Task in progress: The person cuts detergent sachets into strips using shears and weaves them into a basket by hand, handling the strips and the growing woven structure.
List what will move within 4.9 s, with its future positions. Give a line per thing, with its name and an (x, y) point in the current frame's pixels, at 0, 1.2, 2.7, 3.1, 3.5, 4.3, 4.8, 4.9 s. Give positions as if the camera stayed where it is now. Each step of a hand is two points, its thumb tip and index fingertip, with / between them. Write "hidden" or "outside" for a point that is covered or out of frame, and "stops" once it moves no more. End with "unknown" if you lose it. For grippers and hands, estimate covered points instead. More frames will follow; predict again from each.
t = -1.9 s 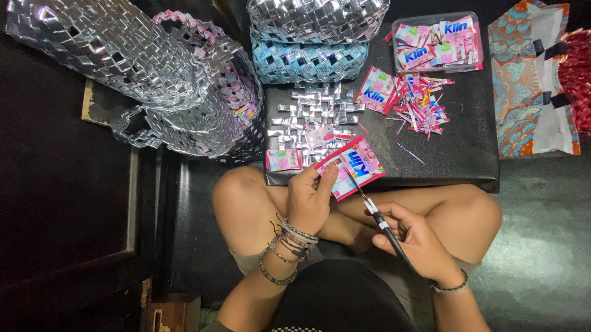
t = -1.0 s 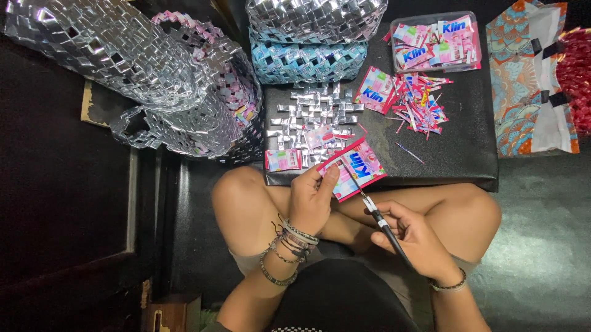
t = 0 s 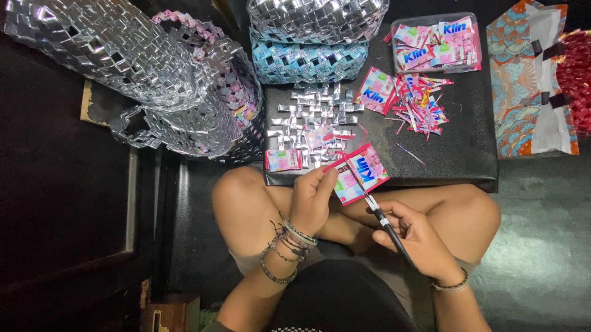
black and white shears: (379, 214) (377, 194) (415, 165) stops
pink detergent sachet with green patch: (356, 174) (358, 156) (308, 145) (311, 156) (326, 171) (354, 186) stops
left hand: (333, 173)/(339, 184) (345, 148)/(346, 163) (303, 152)/(303, 149) (310, 154)/(309, 160) (326, 159)/(314, 183) (353, 186)/(344, 199) (347, 181)/(341, 197) (349, 182)/(342, 198)
right hand: (374, 237)/(370, 214) (370, 207)/(369, 194) (414, 194)/(430, 169) (414, 194)/(434, 169) (410, 191)/(428, 166) (361, 184)/(356, 213) (357, 192)/(363, 181) (359, 191)/(366, 178)

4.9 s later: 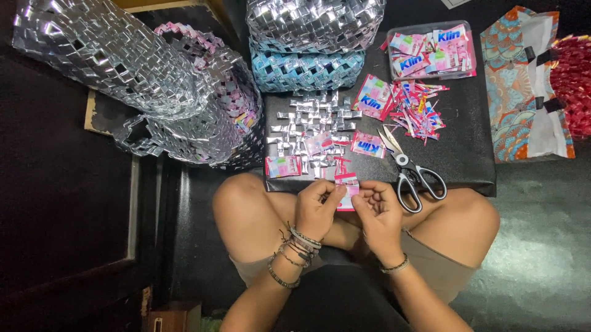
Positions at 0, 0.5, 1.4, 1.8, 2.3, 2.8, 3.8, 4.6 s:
black and white shears: (408, 169) (408, 169) (408, 169) (408, 169) (404, 171) (396, 213) (388, 221) (387, 211)
pink detergent sachet with green patch: (347, 191) (352, 192) (346, 194) (337, 193) (328, 191) (334, 194) (338, 200) (340, 197)
left hand: (345, 187)/(339, 203) (328, 182)/(337, 192) (356, 199)/(359, 207) (338, 196)/(348, 189) (334, 192)/(338, 192) (339, 198)/(342, 200) (346, 202)/(338, 218) (350, 200)/(342, 213)
right hand: (356, 196)/(362, 183) (356, 196)/(352, 204) (358, 215)/(348, 214) (416, 196)/(426, 174) (411, 198)/(423, 174) (398, 243)/(393, 204) (386, 243)/(380, 213) (387, 232)/(384, 203)

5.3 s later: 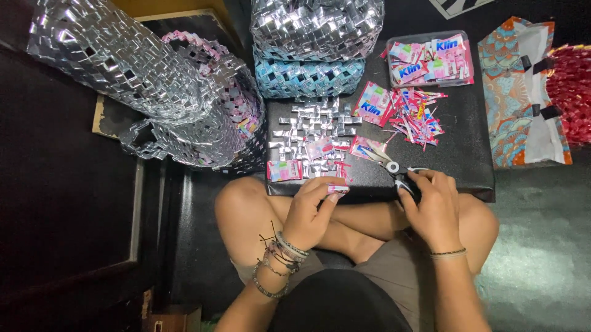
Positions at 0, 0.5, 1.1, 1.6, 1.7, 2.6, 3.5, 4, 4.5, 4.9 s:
black and white shears: (399, 172) (400, 172) (400, 172) (400, 172) (398, 170) (381, 219) (378, 224) (377, 224) (380, 217) (382, 211)
pink detergent sachet with green patch: (338, 189) (347, 198) (346, 200) (335, 200) (333, 198) (328, 198) (332, 203) (333, 206) (337, 197) (335, 197)
left hand: (336, 194)/(344, 198) (340, 200)/(342, 215) (355, 219)/(361, 206) (346, 199)/(348, 214) (346, 199)/(345, 215) (339, 206)/(333, 220) (339, 213)/(333, 224) (339, 214)/(332, 224) (344, 205)/(339, 210) (344, 205)/(339, 216)
right hand: (400, 193)/(409, 177) (365, 201)/(358, 196) (356, 212)/(349, 219) (407, 195)/(410, 175) (406, 197)/(410, 175) (380, 246)/(376, 212) (378, 247)/(372, 218) (379, 246)/(373, 220) (381, 238)/(375, 213) (379, 229)/(378, 201)

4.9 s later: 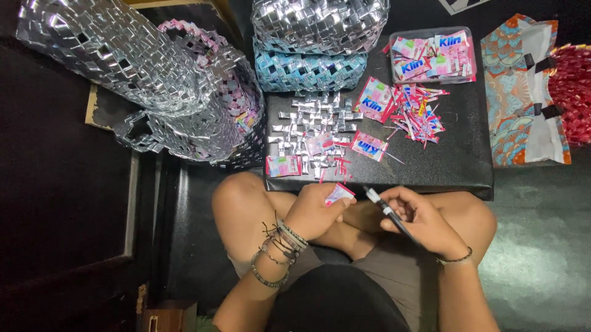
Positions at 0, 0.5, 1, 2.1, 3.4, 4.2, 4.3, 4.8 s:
black and white shears: (386, 210) (404, 166) (409, 163) stops
pink detergent sachet with green patch: (339, 195) (332, 193) (335, 185) (334, 195) (284, 163) stops
sachet half with Klin logo: (369, 146) (369, 146) (369, 146) (369, 146) (364, 142) (367, 164) stops
left hand: (348, 203)/(342, 214) (346, 202)/(337, 208) (343, 201)/(347, 180) (323, 190)/(328, 199) (279, 167)/(277, 151) (294, 176)/(290, 151) (294, 177)/(289, 152) (295, 182)/(285, 158)
right hand: (381, 228)/(380, 200) (406, 191)/(421, 164) (388, 189)/(392, 172) (342, 202)/(337, 199) (360, 174)/(369, 151) (352, 184)/(366, 161) (353, 183)/(366, 162) (359, 162)/(368, 165)

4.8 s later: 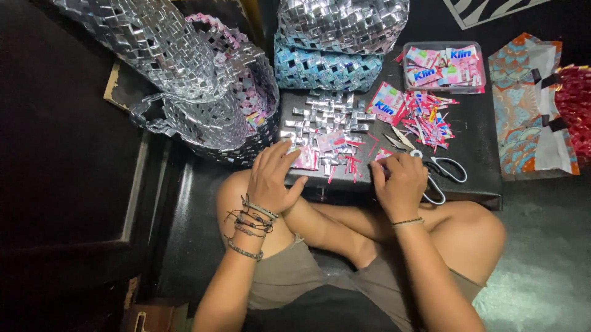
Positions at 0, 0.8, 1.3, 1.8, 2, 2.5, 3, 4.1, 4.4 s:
sachet half with Klin logo: (380, 160) (376, 172) (378, 162) (386, 166) (353, 178) (325, 170) (325, 172) (330, 181) (330, 181)
pale pink sachet half: (331, 141) (331, 141) (331, 141) (331, 141) (331, 141) (331, 141) (332, 147) (332, 175) (331, 175)
left hand: (307, 177)/(300, 151) (347, 187)/(349, 171) (345, 189)/(343, 175) (339, 184)/(336, 177) (337, 184)/(343, 186) (323, 168)/(322, 175) (325, 169)/(323, 178) (321, 172)/(327, 192) (320, 171)/(328, 189)
right hand: (372, 163)/(380, 167) (371, 192)/(377, 175) (383, 170)/(381, 166) (388, 165)/(391, 160) (363, 181)/(361, 182) (357, 155)/(351, 152) (341, 151)/(335, 138) (341, 173)/(345, 174) (338, 173)/(343, 174)

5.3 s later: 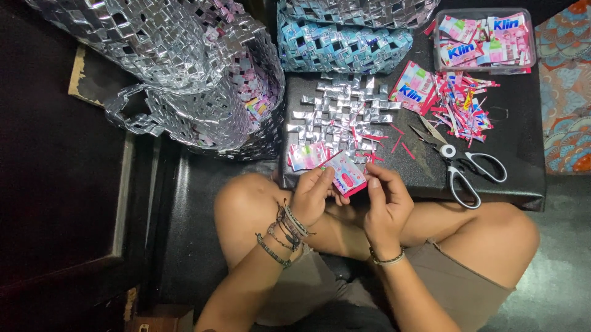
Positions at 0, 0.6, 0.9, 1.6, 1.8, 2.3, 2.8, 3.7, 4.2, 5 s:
sachet half with Klin logo: (349, 182) (351, 183) (350, 183) (349, 182) (350, 183) (352, 185) (352, 183) (359, 189) (360, 195) (355, 199)
pale pink sachet half: (345, 173) (347, 174) (348, 174) (345, 172) (347, 174) (348, 175) (351, 178) (359, 187) (360, 195) (355, 198)
left hand: (328, 167)/(339, 184) (334, 171)/(340, 186) (333, 170)/(341, 184) (329, 168)/(341, 181) (332, 167)/(342, 184) (349, 182)/(346, 188) (352, 184)/(351, 183) (338, 180)/(348, 183) (351, 193)/(354, 167) (332, 187)/(349, 180)
right hand: (372, 178)/(367, 166) (366, 181)/(362, 163) (366, 181)/(365, 161) (364, 185)/(363, 167) (369, 183)/(367, 166) (364, 186)/(370, 169) (359, 187)/(373, 166) (370, 185)/(374, 187) (372, 193)/(374, 178) (377, 196)/(372, 181)

